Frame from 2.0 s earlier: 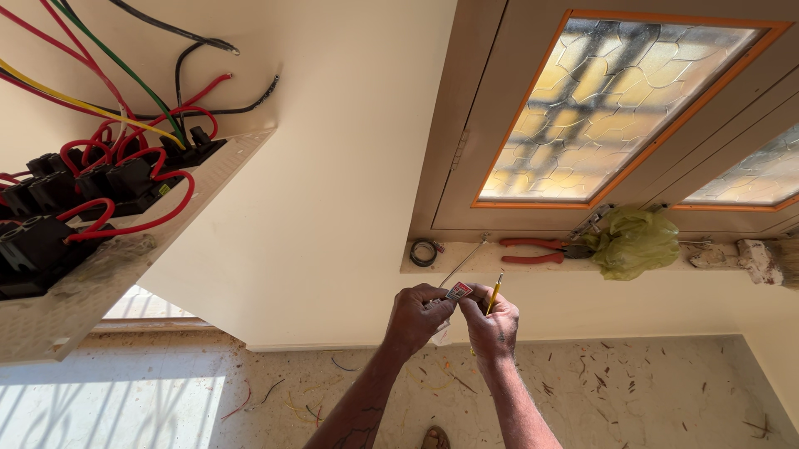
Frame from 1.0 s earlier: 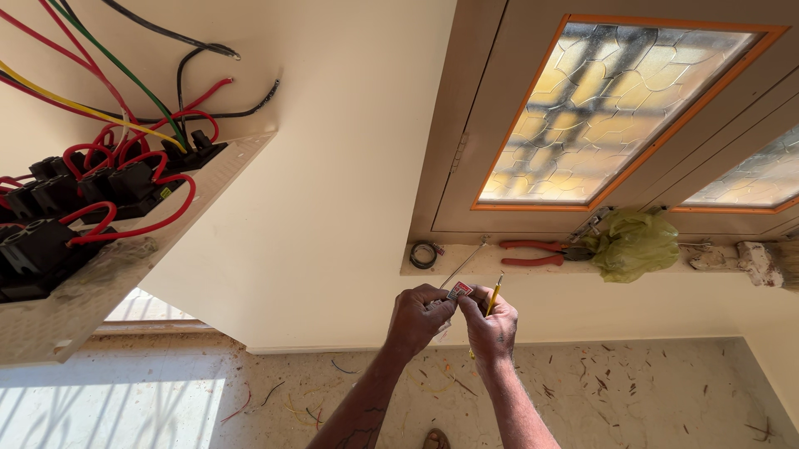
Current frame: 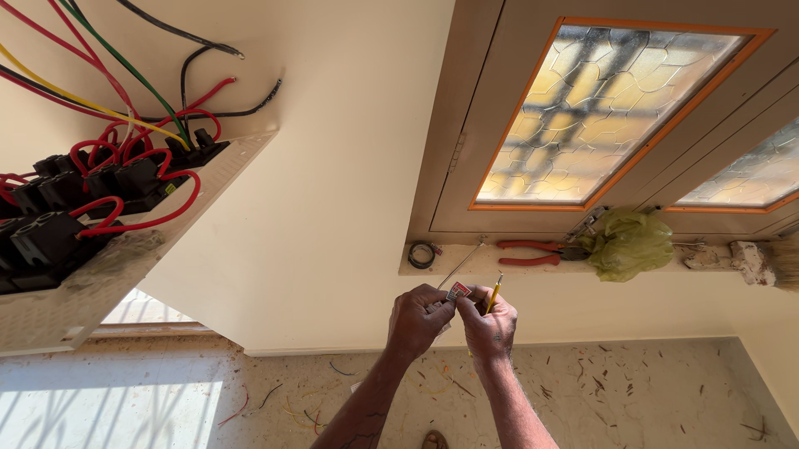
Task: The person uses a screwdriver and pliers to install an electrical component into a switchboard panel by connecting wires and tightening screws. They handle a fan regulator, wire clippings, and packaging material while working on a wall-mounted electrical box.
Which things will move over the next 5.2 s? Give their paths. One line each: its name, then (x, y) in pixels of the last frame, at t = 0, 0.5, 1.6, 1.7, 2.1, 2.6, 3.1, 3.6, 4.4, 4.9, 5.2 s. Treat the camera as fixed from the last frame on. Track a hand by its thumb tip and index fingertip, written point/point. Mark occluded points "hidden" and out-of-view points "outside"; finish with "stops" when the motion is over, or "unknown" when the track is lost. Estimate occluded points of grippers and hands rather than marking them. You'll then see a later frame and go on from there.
yellow tester screwdriver: (489, 307) (491, 306) (488, 307) (489, 308) (490, 310) (490, 316) (489, 323) (485, 331) (481, 329) (479, 275) (471, 250)
small red and blue packet: (458, 292) (459, 290) (458, 294) (459, 295) (460, 298) (461, 302) (458, 306) (459, 310) (452, 302) (450, 271) (450, 251)
clear plastic wrapper: (443, 329) (443, 329) (443, 331) (443, 333) (442, 343) (445, 339) (442, 348) (437, 353) (435, 349) (420, 341) (421, 337)
left hand: (453, 305)/(451, 298) (453, 303)/(451, 296) (453, 307)/(452, 300) (454, 308)/(453, 301) (453, 309)/(452, 301) (454, 313)/(455, 309) (450, 317)/(454, 317) (451, 319)/(452, 315) (446, 312)/(449, 311) (435, 308)/(432, 314) (430, 300)/(428, 308)
right hand: (461, 297)/(462, 290) (461, 296)/(462, 290) (462, 297)/(460, 293) (462, 298)/(462, 294) (461, 302)/(462, 297) (464, 307)/(462, 300) (459, 312)/(460, 309) (463, 316)/(459, 317) (453, 307)/(451, 308) (454, 277)/(469, 267) (457, 254)/(458, 249)

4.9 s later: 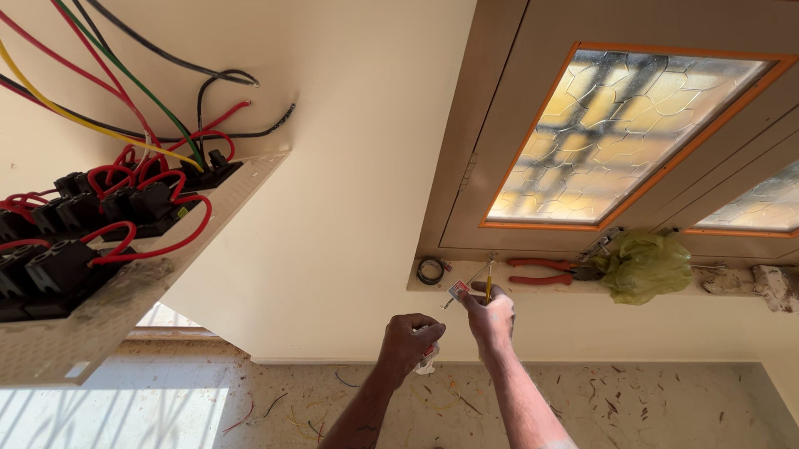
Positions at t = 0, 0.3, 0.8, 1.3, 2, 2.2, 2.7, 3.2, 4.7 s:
yellow tester screwdriver: (488, 294) (480, 268) (473, 346) (476, 353) (489, 338) (503, 345) (460, 325) (484, 308) (394, 368)
fan regulator with red leads: hidden hidden (429, 326) (426, 338) (416, 341) (412, 339) (413, 334) (412, 375) (367, 318)
small red and blue packet: (458, 291) (458, 271) stops
clear plastic wrapper: (426, 362) (426, 357) (430, 342) (444, 360) (451, 332) (468, 319) hidden hidden (386, 391)
left hand: (441, 328)/(438, 334) (437, 319)/(434, 327) (420, 294)/(434, 310) (415, 302)/(429, 319) (413, 312)/(433, 308) (405, 302)/(427, 305) (403, 296)/(420, 312) (427, 347)/(433, 367) (330, 306)/(342, 308)
right hand: (462, 295)/(477, 286) (465, 272)/(467, 267) (444, 320)/(445, 326) (439, 334)/(441, 337) (465, 312)/(461, 321) (485, 308)/(486, 309) (420, 343)/(429, 331) (448, 313)/(443, 306) (389, 319)/(376, 335)

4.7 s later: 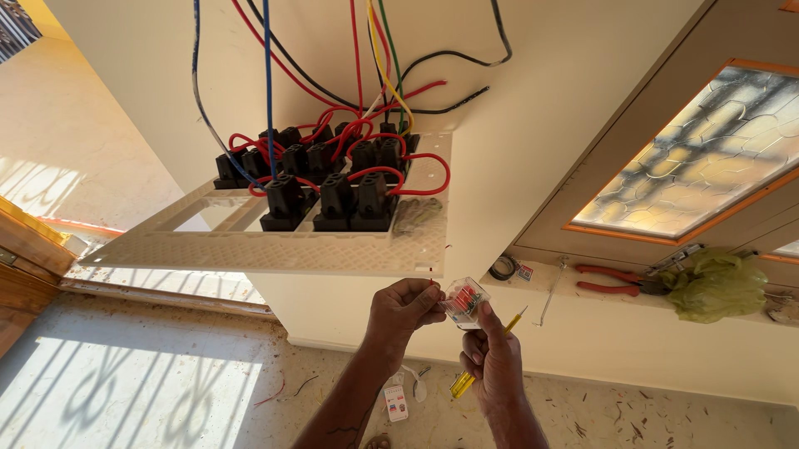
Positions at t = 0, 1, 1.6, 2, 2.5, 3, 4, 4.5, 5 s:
yellow tester screwdriver: (488, 353) (514, 366) (500, 384) (437, 375) (385, 384) (364, 394) (327, 406) (314, 376) (345, 383)
fan regulator with red leads: (464, 303) (478, 311) (463, 326) (422, 305) (377, 314) (358, 331) (297, 331) (283, 315) (318, 308)
white switchboard panel: (306, 218) (306, 218) (306, 218) (306, 218) (306, 218) (328, 220) (340, 217) stops
left hand: (433, 287)/(438, 291) (436, 304)/(446, 310) (420, 320)/(426, 313) (378, 291)/(384, 281) (338, 290)/(347, 282) (252, 248)/(243, 258) (245, 280)/(296, 290) (235, 295)/(276, 281) (215, 244)/(205, 214)
right hand: (488, 306)/(468, 320) (500, 317)/(482, 336) (496, 325)/(468, 346) (458, 300)/(419, 323) (409, 318)/(378, 327) (380, 339)/(359, 334) (268, 355)/(320, 328) (233, 362)/(331, 305) (325, 323)/(347, 309)

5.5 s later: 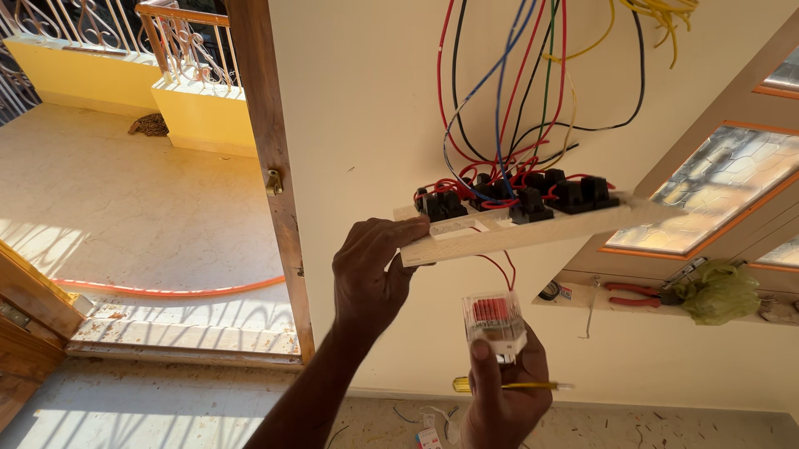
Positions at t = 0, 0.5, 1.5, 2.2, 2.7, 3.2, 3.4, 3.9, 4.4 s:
yellow tester screwdriver: (509, 385) (532, 363) (552, 353) (541, 282) (490, 223) (474, 156) (468, 156) (450, 171) (440, 188)
fan regulator with red leads: (494, 326) (521, 278) (491, 284) (470, 203) (430, 186) (413, 189) (412, 189) (401, 198) (393, 201)
white switchboard panel: (518, 224) (509, 158) (498, 157) (502, 154) (481, 156) (466, 154) (464, 154) (451, 159) (452, 156)
left hand: (420, 238)/(421, 221) (422, 195)/(415, 229) (408, 200)/(414, 230) (416, 207)/(423, 207) (393, 198)/(404, 186) (402, 206)/(393, 176) (404, 205)/(400, 191) (384, 211)/(386, 207) (395, 221)/(373, 213)
right hand: (480, 333)/(498, 313) (468, 294)/(549, 277) (471, 317)/(518, 263) (454, 240)/(511, 179) (428, 204)/(453, 159) (414, 174)/(435, 146) (414, 180)/(428, 162) (406, 188)/(413, 159) (419, 204)/(418, 162)

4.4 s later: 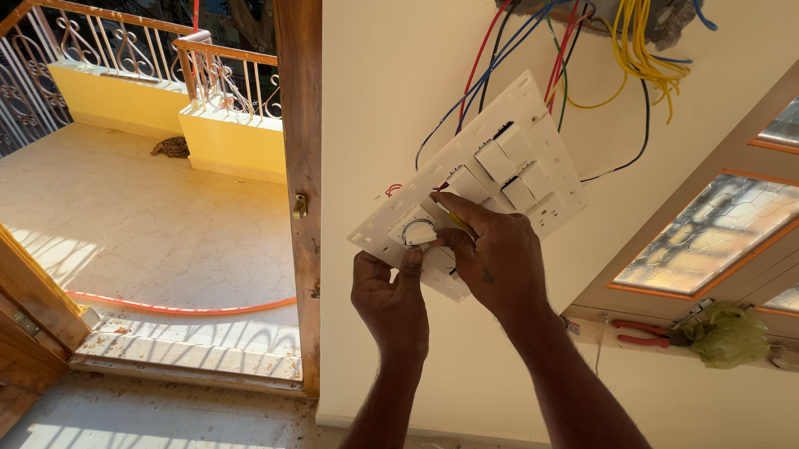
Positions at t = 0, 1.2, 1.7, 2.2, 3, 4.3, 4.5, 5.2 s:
yellow tester screwdriver: (461, 222) (509, 346) (534, 318) (634, 238) (572, 183) (541, 189) stops
fan regulator with red leads: (417, 232) (431, 240) (462, 182) (482, 152) hidden hidden hidden hidden
white switchboard panel: (472, 193) (496, 256) (523, 209) (533, 173) (519, 172) (504, 159) stops
left hand: (418, 250)/(397, 241) (416, 274)/(407, 259) (420, 193)/(421, 189) (444, 129)/(450, 121) (493, 80)/(449, 110) (468, 51)/(431, 83) (469, 50)/(430, 82) (473, 54)/(436, 83)
right hand: (441, 235)/(441, 198) (517, 336)/(518, 307) (527, 337)/(531, 302) (622, 248)/(645, 233) (560, 211)/(569, 198) (544, 210)/(545, 209) stops

